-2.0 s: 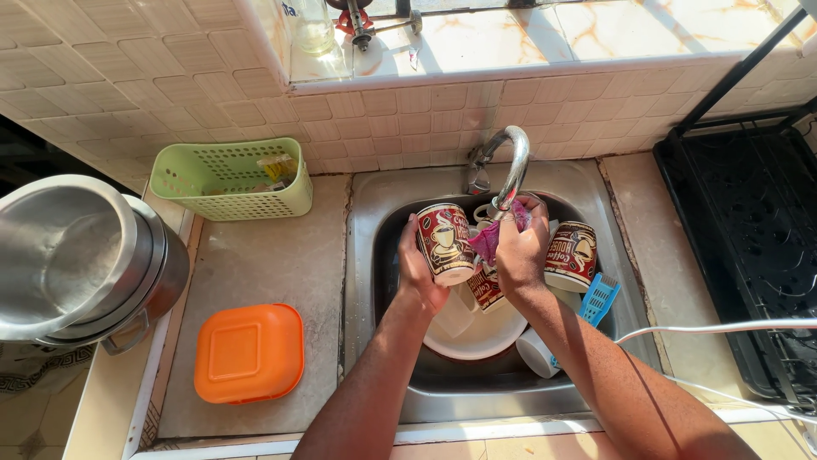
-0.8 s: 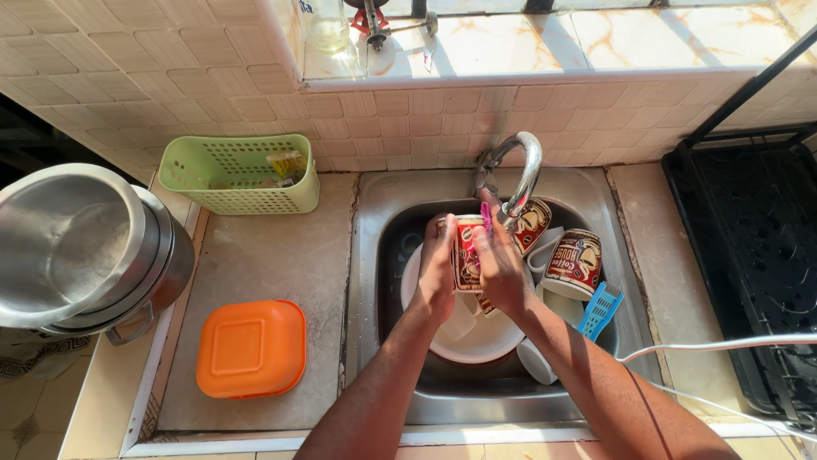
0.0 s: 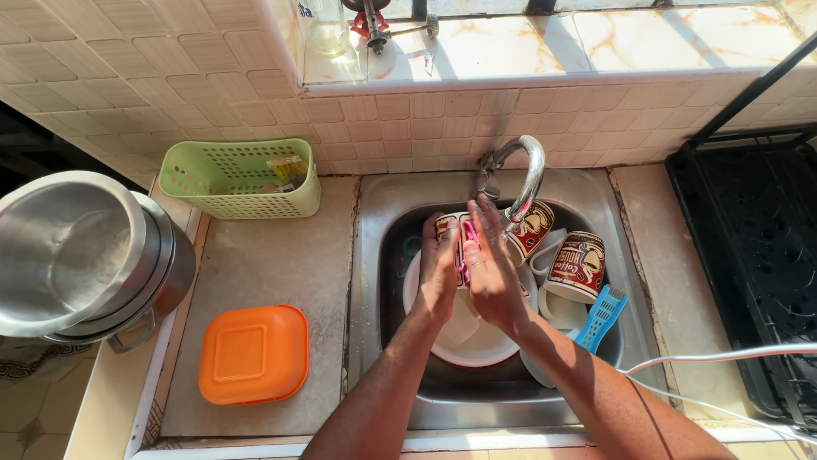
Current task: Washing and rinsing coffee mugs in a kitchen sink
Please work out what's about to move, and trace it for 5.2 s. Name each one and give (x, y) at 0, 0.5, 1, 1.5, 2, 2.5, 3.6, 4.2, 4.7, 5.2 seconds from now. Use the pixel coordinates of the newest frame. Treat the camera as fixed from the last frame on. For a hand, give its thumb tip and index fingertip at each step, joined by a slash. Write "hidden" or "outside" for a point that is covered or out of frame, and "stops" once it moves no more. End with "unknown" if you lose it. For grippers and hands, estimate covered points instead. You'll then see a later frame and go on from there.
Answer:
red and cream coffee mug: (453, 247) (460, 250) (457, 248) (478, 260) (452, 248) (441, 243) (468, 262) (449, 248) (470, 264) (475, 251)
pink scrubbing cloth: (467, 245) (487, 227) (472, 244) (512, 238) (500, 235) (450, 233) (484, 251) (472, 252) (482, 260) (505, 244)
left hand: (452, 224)/(446, 213) (449, 222)/(450, 214) (458, 227)/(452, 212) (472, 235)/(476, 234) (435, 215)/(455, 235) (435, 216)/(434, 212) (456, 236)/(467, 228) (422, 224)/(445, 207) (448, 222)/(461, 242) (474, 234)/(440, 213)
right hand: (474, 247)/(469, 207) (475, 242)/(471, 229) (475, 245)/(475, 207) (519, 225)/(511, 214) (508, 237)/(523, 194) (447, 262)/(455, 266) (487, 240)/(483, 222) (471, 245)/(472, 211) (481, 252)/(490, 226) (486, 227)/(508, 212)

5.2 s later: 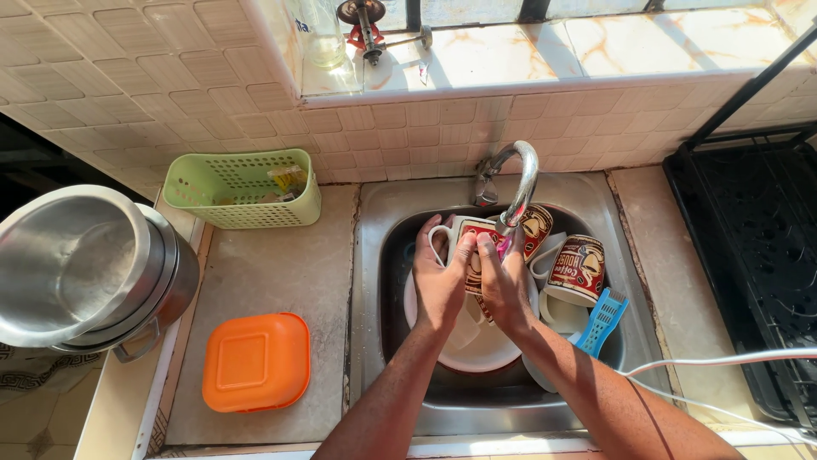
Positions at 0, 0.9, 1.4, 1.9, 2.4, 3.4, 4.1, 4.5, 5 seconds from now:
red and cream coffee mug: (474, 253) (457, 250) (476, 260) (459, 251) (479, 263) (477, 263) (467, 259) stops
pink scrubbing cloth: (503, 245) (468, 237) (488, 248) (470, 243) (494, 247) (491, 250) (484, 267) (489, 258) (479, 268)
left hand: (472, 237)/(439, 216) (464, 226)/(456, 209) (476, 247)/(463, 214) (462, 231)/(447, 222) (485, 243)/(472, 217) (478, 243)/(468, 225) (456, 239)/(457, 224) (453, 242)/(454, 229) (453, 239)/(463, 226)
right hand: (484, 229)/(506, 214) (463, 252)/(455, 226) (495, 241)/(482, 213) (467, 253)/(454, 218) (482, 221)/(473, 214) (490, 213)/(473, 215) (489, 238)/(479, 224) (488, 244)/(480, 223) (484, 236)/(492, 224)

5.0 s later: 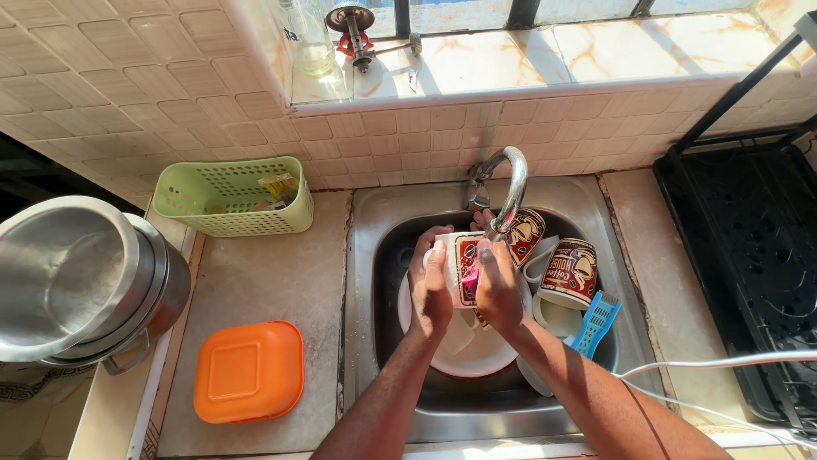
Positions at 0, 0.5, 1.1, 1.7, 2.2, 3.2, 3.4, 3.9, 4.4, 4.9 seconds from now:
red and cream coffee mug: (462, 268) (440, 260) (462, 269) (441, 260) (454, 263) (446, 257) (455, 261) (461, 271) (444, 257) (463, 270)
pink scrubbing cloth: (472, 273) (455, 291) (480, 267) (460, 288) (464, 275) (455, 278) (463, 272) (474, 276) (452, 268) (479, 275)
left hand: (444, 245)/(455, 233) (409, 242)/(423, 235) (431, 239)/(440, 231) (404, 247)/(411, 234) (445, 231)/(441, 224) (427, 229)/(433, 223) (435, 234)/(437, 230) (434, 235)/(450, 235) (430, 232)/(429, 228) (450, 236)/(456, 234)
right hand: (477, 242)/(485, 229) (458, 244)/(457, 248) (483, 235)/(466, 221) (454, 237)/(440, 252) (467, 251)/(480, 219) (470, 252)/(472, 217) (466, 259)/(471, 219) (450, 255)/(456, 221) (446, 271)/(452, 226) (471, 248)/(468, 219)

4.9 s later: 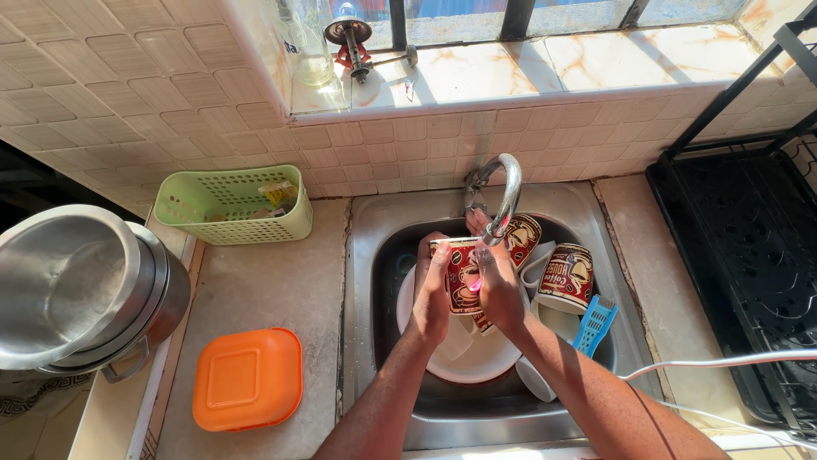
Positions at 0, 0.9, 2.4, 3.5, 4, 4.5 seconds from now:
red and cream coffee mug: (460, 275) (456, 272) (462, 272) (453, 270) (453, 270) (428, 260)
pink scrubbing cloth: (476, 280) (463, 299) (479, 287) (471, 299) (472, 286) (448, 305)
left hand: (447, 241)/(453, 239) (455, 245)/(449, 237) (463, 255)/(452, 236) (455, 247)/(445, 235) (447, 246)/(441, 233) (429, 234)/(413, 229)
right hand: (467, 253)/(465, 224) (468, 257)/(464, 231) (480, 248)/(464, 231) (470, 255)/(460, 229) (477, 243)/(471, 221) (448, 269)/(440, 242)

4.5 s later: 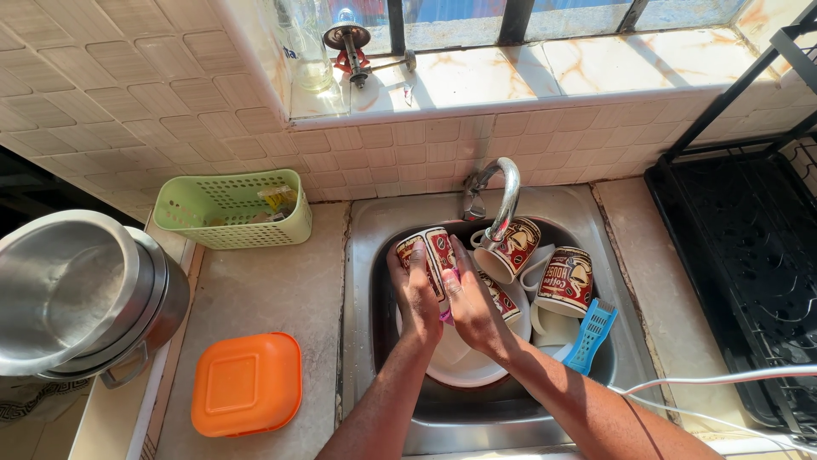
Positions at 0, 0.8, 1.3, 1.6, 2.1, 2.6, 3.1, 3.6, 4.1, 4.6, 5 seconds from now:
red and cream coffee mug: (428, 263) (449, 272) (445, 271) (433, 269) stops
pink scrubbing cloth: (448, 308) (466, 305) (465, 271) (450, 273) (443, 275) (442, 281) (452, 272) (441, 283) (449, 274) (453, 281) (460, 272)
left hand: (427, 238)/(412, 232) (449, 244)/(434, 242) (447, 243)/(439, 250) (424, 240)/(442, 240) (422, 242)/(440, 241) (423, 231)/(440, 244) (424, 236)/(440, 243) (422, 233)/(446, 247) (430, 237)/(446, 248) (422, 236)/(438, 245) (432, 237)/(446, 252)
right hand: (447, 272)/(439, 245) (471, 255)/(464, 238) (459, 263)/(449, 241) (437, 277)/(443, 232) (429, 278)/(428, 255) (424, 298)/(420, 253) (437, 278)/(431, 255) (420, 302)/(426, 252) (430, 276)/(435, 242) (429, 286)/(424, 256) (444, 270)/(443, 251)

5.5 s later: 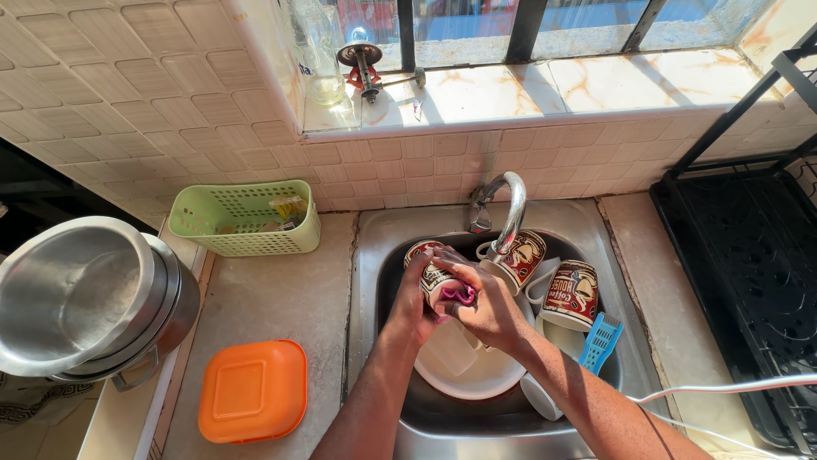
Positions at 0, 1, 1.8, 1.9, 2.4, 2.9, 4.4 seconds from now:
red and cream coffee mug: (435, 275) (450, 278) (462, 291) (456, 287) (471, 303) (472, 301) (465, 292)
pink scrubbing cloth: (454, 295) (484, 280) (476, 317) (466, 326) (486, 306) (485, 297) (479, 290)
left hand: (434, 245)/(451, 256) (452, 252)/(469, 259) (470, 261)/(456, 257) (462, 255)/(448, 256) (489, 275)/(475, 268) (479, 271)/(470, 270) (465, 263)/(462, 253)
right hand: (433, 306)/(432, 260) (460, 270)/(468, 237) (475, 272)/(474, 258) (474, 277)/(471, 236) (500, 258)/(491, 239) (485, 254)/(492, 273) (482, 260)/(467, 246)

